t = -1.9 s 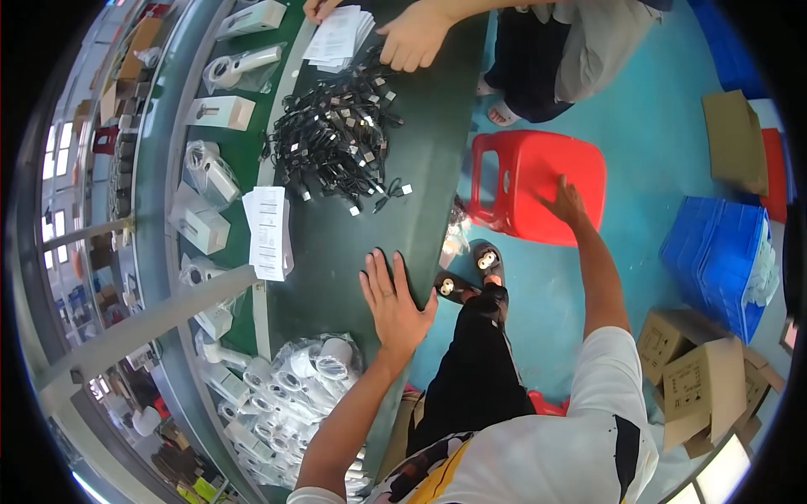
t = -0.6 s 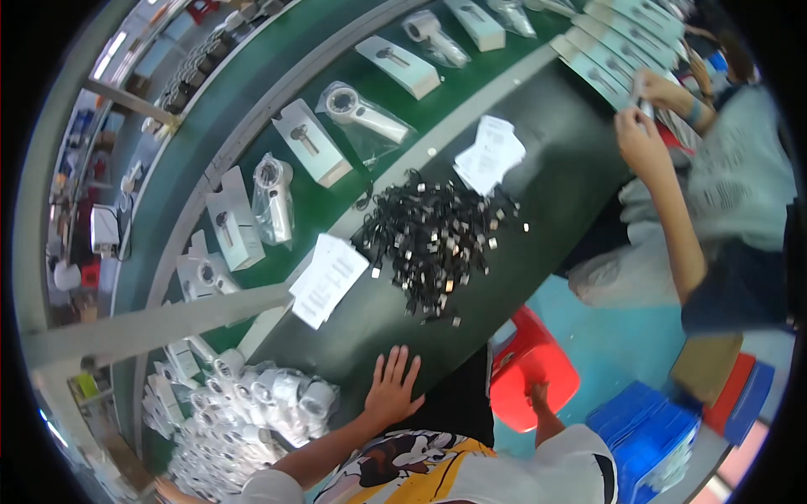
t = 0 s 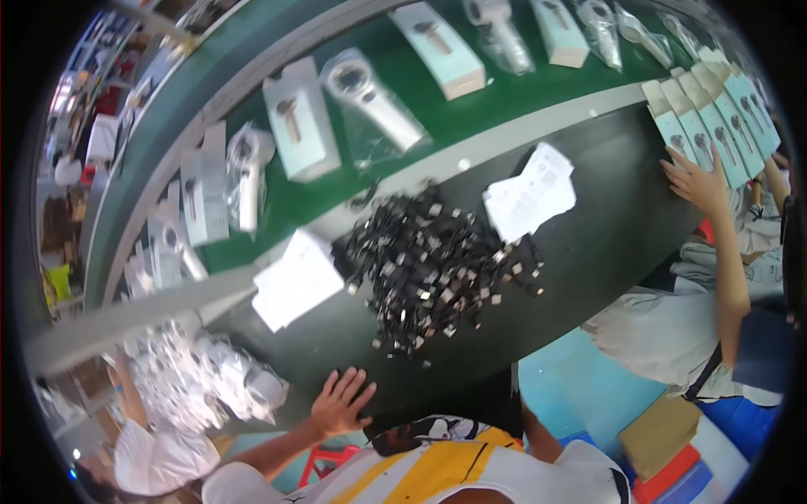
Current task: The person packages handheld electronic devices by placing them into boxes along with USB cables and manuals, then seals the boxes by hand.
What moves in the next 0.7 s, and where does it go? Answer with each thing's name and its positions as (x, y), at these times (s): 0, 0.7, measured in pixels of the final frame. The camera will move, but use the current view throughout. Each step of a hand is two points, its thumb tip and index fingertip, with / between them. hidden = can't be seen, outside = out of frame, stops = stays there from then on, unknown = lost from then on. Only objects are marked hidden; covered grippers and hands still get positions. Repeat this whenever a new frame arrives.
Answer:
left hand: (370, 419)/(374, 387) (364, 399)/(370, 367)
right hand: (531, 370)/(518, 365) (659, 200)/(602, 212)

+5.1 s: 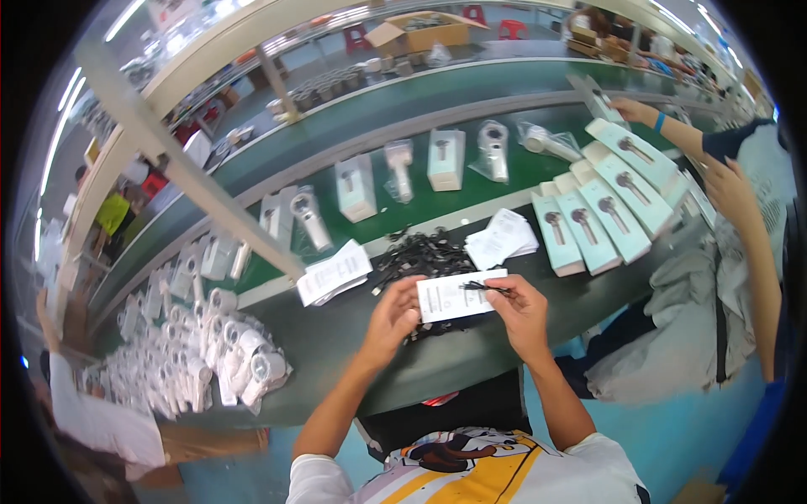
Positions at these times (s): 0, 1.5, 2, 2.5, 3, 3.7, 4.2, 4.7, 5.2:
black USB cable: (483, 287) (462, 332) (470, 333) (479, 290) (497, 254) (440, 279) (429, 283) (453, 305) (476, 326)
white folded manual: (459, 296) (444, 348) (452, 349) (454, 306) (478, 279) hidden hidden hidden hidden
stack of white manuals: (334, 273) (371, 252) (367, 240) (378, 326) (418, 320) (446, 337) (425, 310) (432, 296) (461, 289)
thin stack of white manuals: hidden hidden (427, 229) (427, 229) (427, 229) (427, 229) (427, 229) (464, 213) (454, 221)
left hand: (421, 315)/(421, 280) (392, 258)/(366, 241) (378, 238)/(363, 224) (370, 324)/(354, 315) (409, 307)/(391, 296) (442, 319)/(414, 301) (421, 297)/(395, 297) (432, 221)/(424, 196) (437, 238)/(418, 215)
right hand: (488, 295)/(486, 284) (466, 335)/(461, 329) (474, 338)/(468, 331) (480, 299)/(475, 282) (502, 259)/(494, 246) (446, 285)/(444, 276) (436, 286)/(436, 283) (432, 287)/(424, 274) (475, 333)/(472, 328)

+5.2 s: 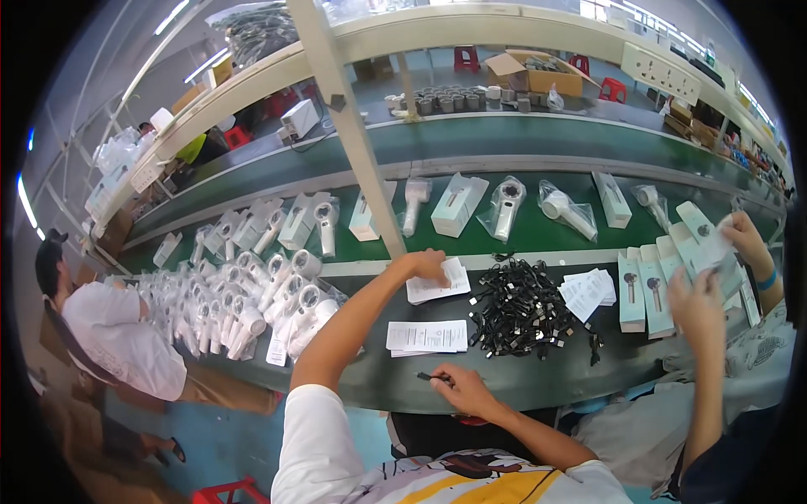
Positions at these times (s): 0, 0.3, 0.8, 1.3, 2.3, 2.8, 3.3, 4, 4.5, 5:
black USB cable: (434, 377) (438, 374) (475, 307) (457, 299) (488, 376) (521, 371) (540, 366) (543, 369) (542, 371) (553, 366)
stack of white manuals: (426, 338) (426, 338) (426, 338) (442, 320) (469, 288) (480, 290) stops
thin stack of white manuals: (438, 280) (449, 291) (434, 308) (449, 320) hidden hidden hidden hidden hidden hidden
mint product box: (459, 204) (459, 204) (459, 204) (459, 204) (459, 204) (459, 204) (423, 194) (504, 149) (417, 164) (464, 216)
left hand: (445, 288)/(440, 261) (448, 301)/(444, 269) (401, 302)/(393, 288) (419, 322)/(411, 312) (448, 309)/(459, 269) (486, 229)/(460, 210) (427, 206)/(402, 193) (457, 169)/(450, 139) (408, 182)/(392, 174) (525, 246)/(524, 232)
right hand: (434, 383)/(436, 378) (439, 379)/(440, 375) (476, 315)/(472, 320) (457, 305)/(459, 304) (493, 380)/(492, 376) (529, 373)/(522, 368) (551, 369)/(543, 363) (549, 371)/(544, 366) (548, 373)/(544, 368) (559, 371)/(554, 362)

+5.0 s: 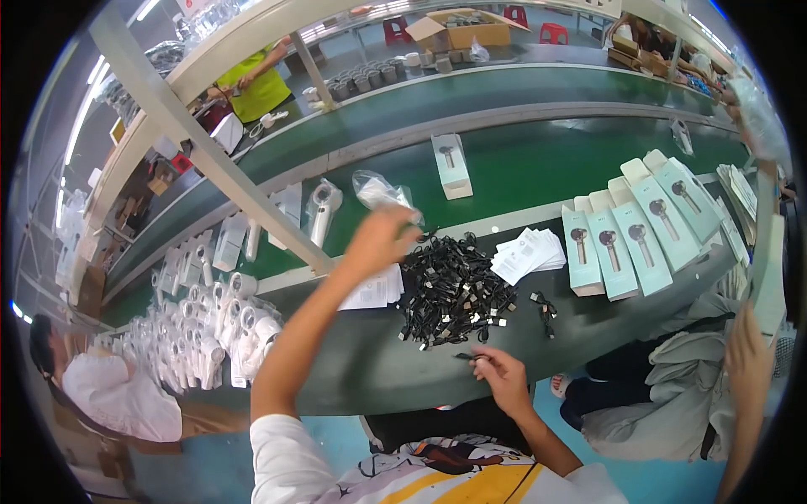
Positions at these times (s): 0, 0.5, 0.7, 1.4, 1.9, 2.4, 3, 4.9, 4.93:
black USB cable: (472, 358) (537, 339) (543, 335) (451, 361) (439, 362) (455, 332) (564, 344) hidden hidden
white folded manual: hidden hidden hidden hidden (360, 285) (437, 340) (550, 327) hidden hidden
mint product box: (581, 249) (581, 249) (581, 249) (581, 249) (581, 249) (581, 249) (581, 249) (355, 277) (363, 257)
left hand: (411, 231)/(409, 214) (505, 276)/(505, 263) (522, 285)/(516, 266) (366, 311)/(363, 273) (358, 301)/(352, 270) (433, 356)/(440, 319) (564, 276)/(550, 262) (343, 346)/(322, 294) (352, 321)/(327, 267)
right hand: (479, 363)/(472, 352) (541, 350)/(538, 337) (549, 347)/(545, 333) (467, 368)/(459, 358) (455, 365)/(447, 356) (471, 337)/(468, 328) (567, 355)/(571, 343) (471, 293)/(465, 277) (487, 297)/(479, 284)

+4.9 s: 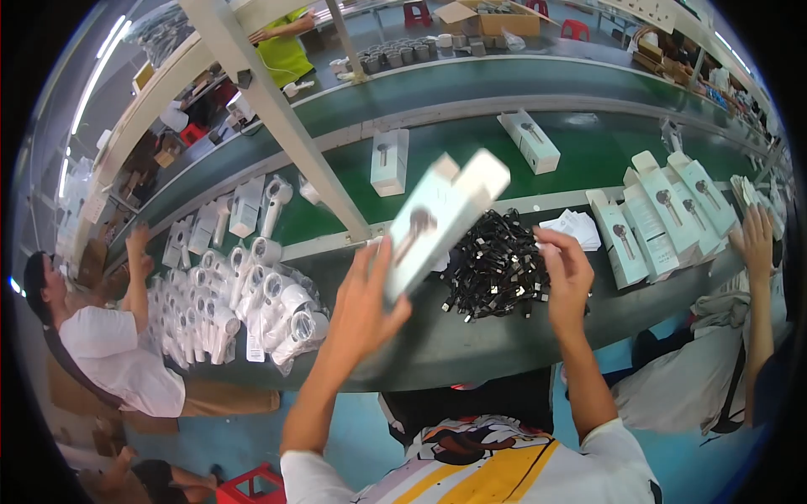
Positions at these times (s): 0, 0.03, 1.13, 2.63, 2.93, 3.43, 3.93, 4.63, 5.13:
mint product box: (432, 227) (439, 209) (393, 170) stops
black USB cable: hidden hidden (440, 299) (476, 263) (507, 290) (616, 305) (619, 330) (542, 303) (476, 313)
white folded manual: hidden hidden (415, 250) (467, 258) (504, 286) (605, 288) (606, 317) (522, 301) (464, 318)
mint product box: (619, 241) (619, 241) (619, 241) (619, 241) (619, 241) (619, 241) (604, 226) (423, 331) (385, 346)
left hand: (400, 302)/(388, 245) (411, 276)/(394, 219) (402, 270)/(403, 238) (454, 282)/(456, 273) (491, 305)/(488, 297) (588, 260)/(588, 234) (590, 188)/(584, 186) (434, 351)/(429, 320) (412, 362)/(398, 314)
right hand: (536, 250)/(529, 236) (547, 255)/(538, 245) (449, 306)/(442, 295) (497, 251)/(489, 249) (520, 284)/(519, 286) (625, 307)/(624, 309) (631, 331)/(627, 329) (558, 298)/(557, 283) (486, 307)/(484, 304)

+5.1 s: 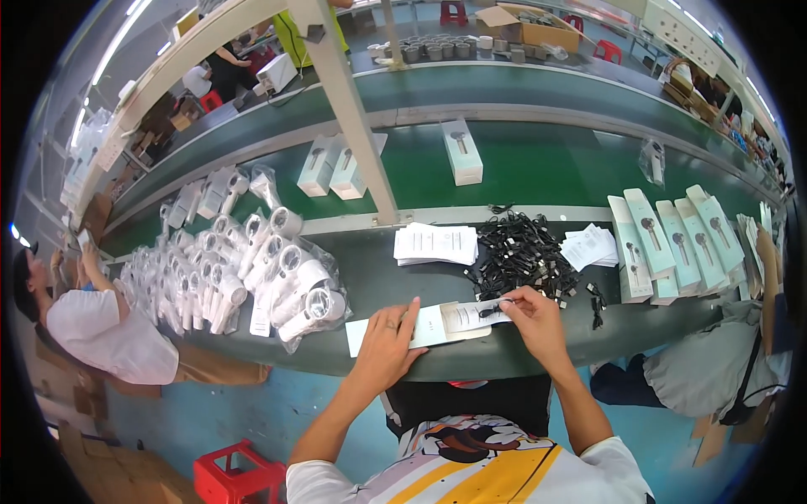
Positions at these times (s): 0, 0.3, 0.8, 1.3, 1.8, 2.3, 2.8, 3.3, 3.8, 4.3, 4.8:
stack of white manuals: (435, 244) (435, 244) (435, 244) (435, 244) (435, 244) (435, 244) (435, 244) (435, 244) (435, 244) (445, 240) (455, 236)
mint product box: (406, 330) (414, 326) (470, 150) (459, 170) stops
black USB cable: hidden hidden hidden hidden (474, 286) (464, 273) (535, 302) (528, 299) (508, 270) (537, 307) (560, 317)
white folded manual: hidden hidden hidden hidden hidden hidden (444, 240) (437, 234) (500, 271) (515, 307) (539, 314)
left hand: (421, 351)/(416, 300) (430, 348)/(422, 297) (487, 145)/(457, 120) (409, 373)/(406, 369) (430, 282)/(431, 254) outside/(551, 503) (433, 261)/(434, 221) (424, 250)/(425, 223) (482, 286)/(496, 262) (438, 263)/(444, 214) (451, 258)/(454, 205)
right hand: (503, 306)/(501, 302) (471, 314)/(467, 305) (538, 341)/(530, 343) (564, 354)/(559, 357) (477, 298)/(484, 284) (471, 281)/(477, 272) (547, 306)/(539, 297) (540, 303)/(532, 293) (527, 269)/(520, 264) (549, 309)/(544, 302) (572, 320)/(568, 311)

